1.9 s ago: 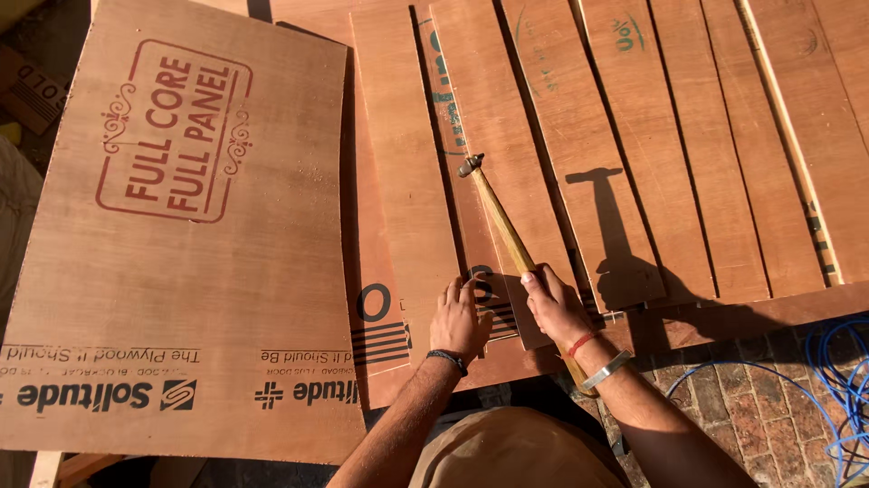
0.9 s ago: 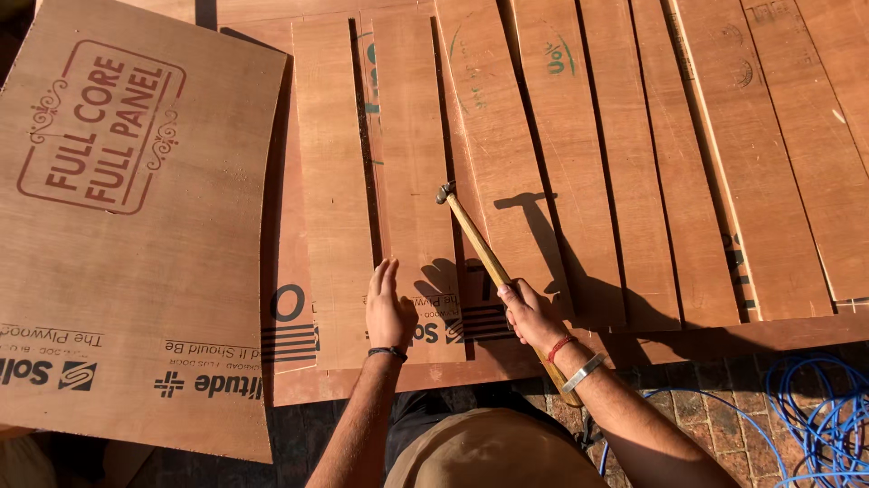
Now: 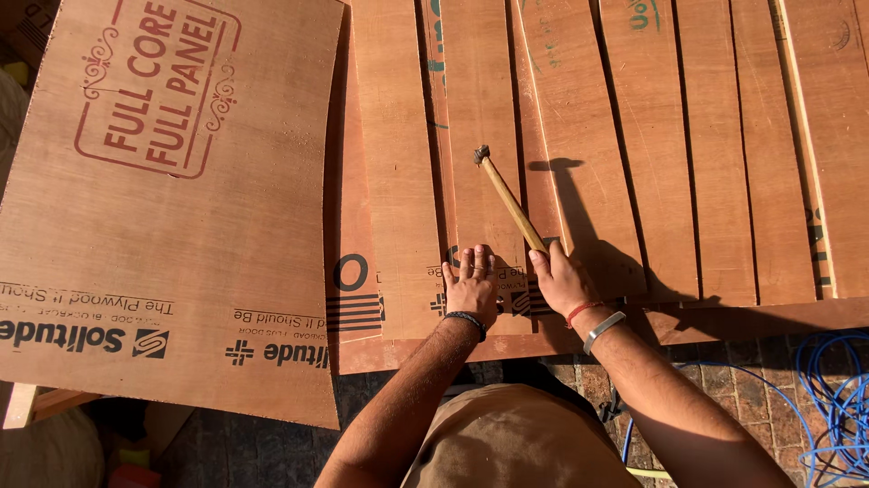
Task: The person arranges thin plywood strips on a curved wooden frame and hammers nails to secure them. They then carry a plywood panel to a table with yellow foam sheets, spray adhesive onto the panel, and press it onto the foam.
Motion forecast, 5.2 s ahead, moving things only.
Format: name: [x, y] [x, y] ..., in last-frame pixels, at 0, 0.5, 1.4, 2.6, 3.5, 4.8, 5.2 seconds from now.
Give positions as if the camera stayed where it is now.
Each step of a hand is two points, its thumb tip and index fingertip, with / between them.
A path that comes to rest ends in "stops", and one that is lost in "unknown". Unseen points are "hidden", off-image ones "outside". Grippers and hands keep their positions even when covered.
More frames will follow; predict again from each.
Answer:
wooden-handled hammer: [535, 244] [579, 244] [634, 242] [684, 231] [738, 221] [647, 200] [673, 191]
plywood strip with 'Face Veneer' print: [581, 142] [581, 142] [582, 142] [575, 138] [566, 133] stops
plywood strip with '100% Gurjan' print: [649, 142] [649, 142] [649, 142] [649, 142] [639, 114] [599, 121] [592, 132]
left hand: [480, 294]/[491, 253] [521, 293]/[509, 252] [551, 269]/[548, 235] [583, 254]/[584, 199] [640, 223]/[619, 180] [611, 263]/[599, 220] [646, 259]/[612, 223]
right hand: [532, 245]/[545, 246] [582, 249]/[576, 265] [639, 239]/[627, 256] [690, 229]/[671, 245] [748, 222]/[718, 239] [648, 209]/[659, 221] [675, 195]/[672, 216]

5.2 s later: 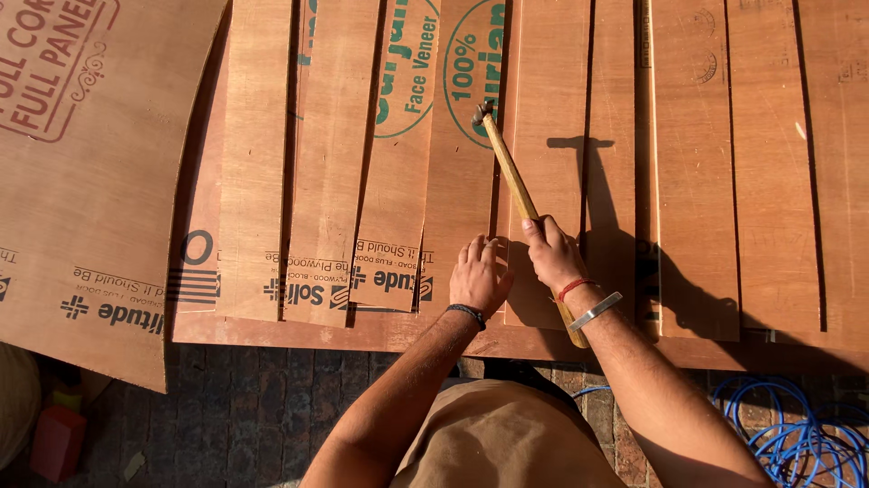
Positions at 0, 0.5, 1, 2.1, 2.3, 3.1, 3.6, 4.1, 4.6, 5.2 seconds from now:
wooden-handled hammer: [530, 217] [624, 240] [562, 211] [621, 238] [637, 242] [576, 236] [589, 209] [575, 244] [667, 278] [753, 260]
plywood strip with black lettering: [547, 156] [570, 135] [519, 145] [517, 157] [517, 155] [495, 151] stops
plywood strip with cross logo: [611, 156] [611, 156] [611, 156] [611, 156] [611, 156] [538, 150] [531, 153] [541, 146] [563, 139] [572, 148]
left hand: [510, 281]/[486, 241] [566, 269]/[532, 218] [503, 277]/[492, 231] [540, 286]/[545, 250] [554, 307]/[553, 268] [505, 263]/[490, 219] [482, 262]/[492, 218] [522, 274]/[496, 227] [578, 261]/[542, 214] [715, 267]/[648, 223]
right hand: [527, 221]/[530, 242] [629, 243]/[614, 262] [557, 214]/[562, 229] [607, 251]/[623, 253] [615, 256]/[623, 258] [570, 235]/[569, 252] [591, 220]/[586, 238] [569, 239]/[570, 256] [671, 278]/[656, 297] [763, 261]/[741, 280]

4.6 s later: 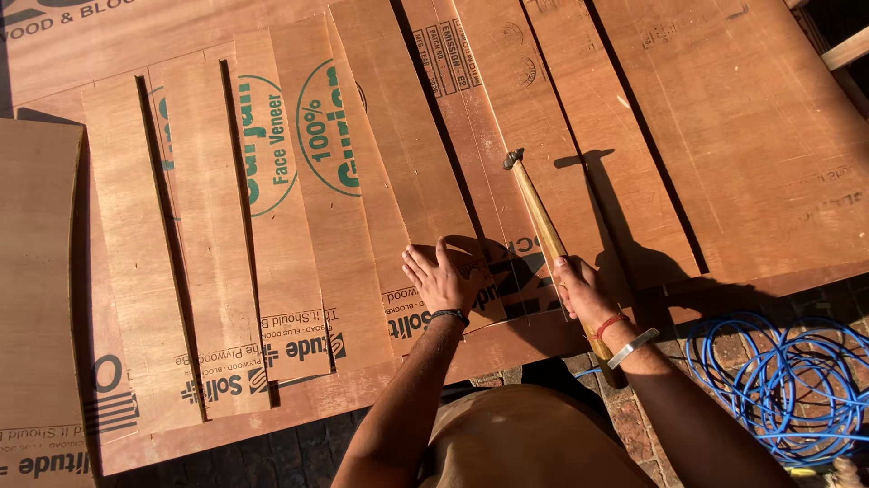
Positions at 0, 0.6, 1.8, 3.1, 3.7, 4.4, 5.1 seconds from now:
wooden-handled hammer: [557, 258] [623, 219] [537, 200] [669, 167] [595, 184] [595, 206] [744, 243]
plywood strip with round stamps: [536, 136] [544, 141] [464, 154] [471, 160] stops
plywood strip with emission label: [611, 136] [611, 136] [611, 136] [598, 123] [529, 143] [532, 148] [538, 141]
left hand: [481, 265]/[432, 232] [600, 234]/[532, 211] [504, 278]/[472, 238] [606, 252]/[572, 234] [561, 268]/[526, 220] [561, 269]/[528, 220] [626, 281]/[622, 246]
right hand: [558, 256]/[555, 277] [630, 217]/[622, 240] [534, 202]/[545, 214] [661, 167]/[650, 180] [595, 190]/[594, 205] [586, 201]/[598, 213] [718, 238]/[731, 239]

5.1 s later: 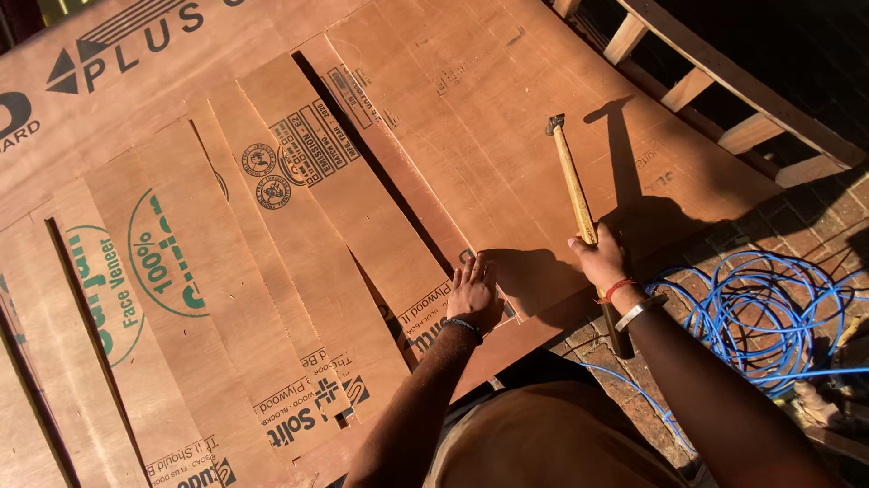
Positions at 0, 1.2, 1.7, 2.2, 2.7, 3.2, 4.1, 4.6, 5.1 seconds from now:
wooden-handled hammer: [587, 230] [648, 108] outside [459, 228] [374, 229] [391, 238] [376, 243] [413, 253] [702, 163]
wide curved-edge plywood panel: [530, 136] [524, 117] [505, 124] [290, 249] [317, 244] [328, 234] [332, 236] [314, 248] [518, 102]
left hand: [500, 296]/[489, 263] [528, 301]/[471, 258] [551, 299]/[481, 260] [344, 388]/[332, 391] [357, 377]/[351, 379] [367, 376]/[362, 379] [367, 380]/[363, 379] [362, 381]/[339, 396] [600, 240]/[569, 190]
right hand: [564, 233]/[576, 229] [658, 130]/[669, 123] [731, 33]/[678, 51] [430, 226]/[442, 230] [351, 230]/[365, 234] [358, 247]/[372, 244] [370, 256]/[384, 242] [398, 260]/[407, 251] [683, 139]/[679, 160]

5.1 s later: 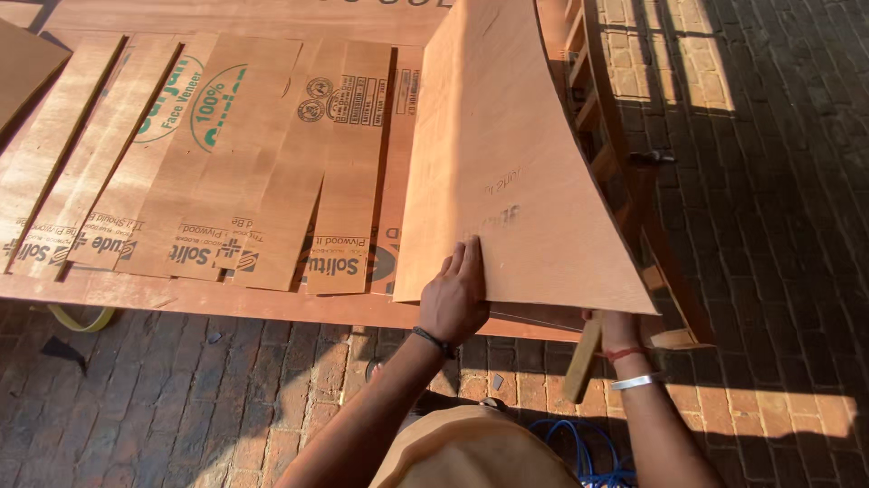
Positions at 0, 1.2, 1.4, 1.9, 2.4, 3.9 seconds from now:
wooden-handled hammer: [604, 305] [397, 201] [399, 188] hidden hidden hidden
left hand: [474, 289]/[470, 233] [310, 340]/[306, 324] [262, 363]/[259, 351] [88, 440]/[110, 446] outside outside
right hand: [599, 276]/[590, 292] [394, 239]/[407, 218] [385, 226]/[409, 203] [162, 313]/[158, 303] outside outside

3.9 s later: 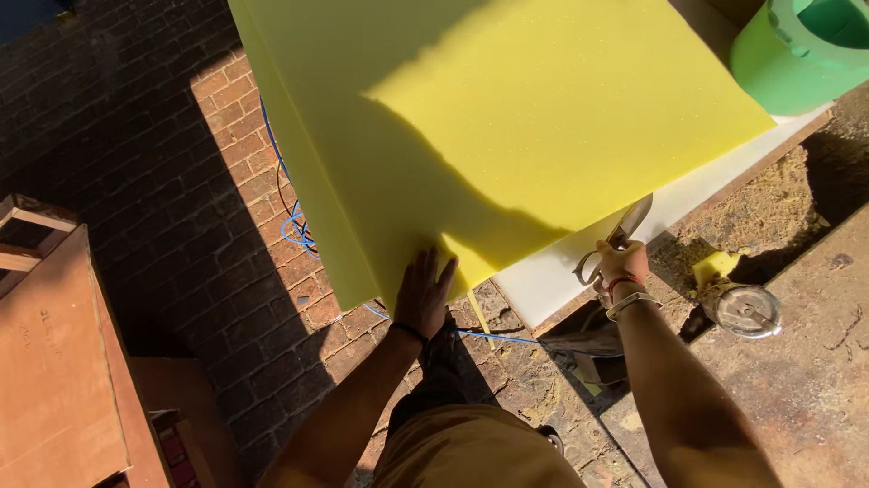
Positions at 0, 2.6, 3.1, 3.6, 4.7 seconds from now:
large metal scissors: [618, 241] hidden hidden hidden [704, 339]
yellow foam sheet: [489, 122] hidden hidden hidden outside
left hand: [437, 292]/[453, 252] outside unknown

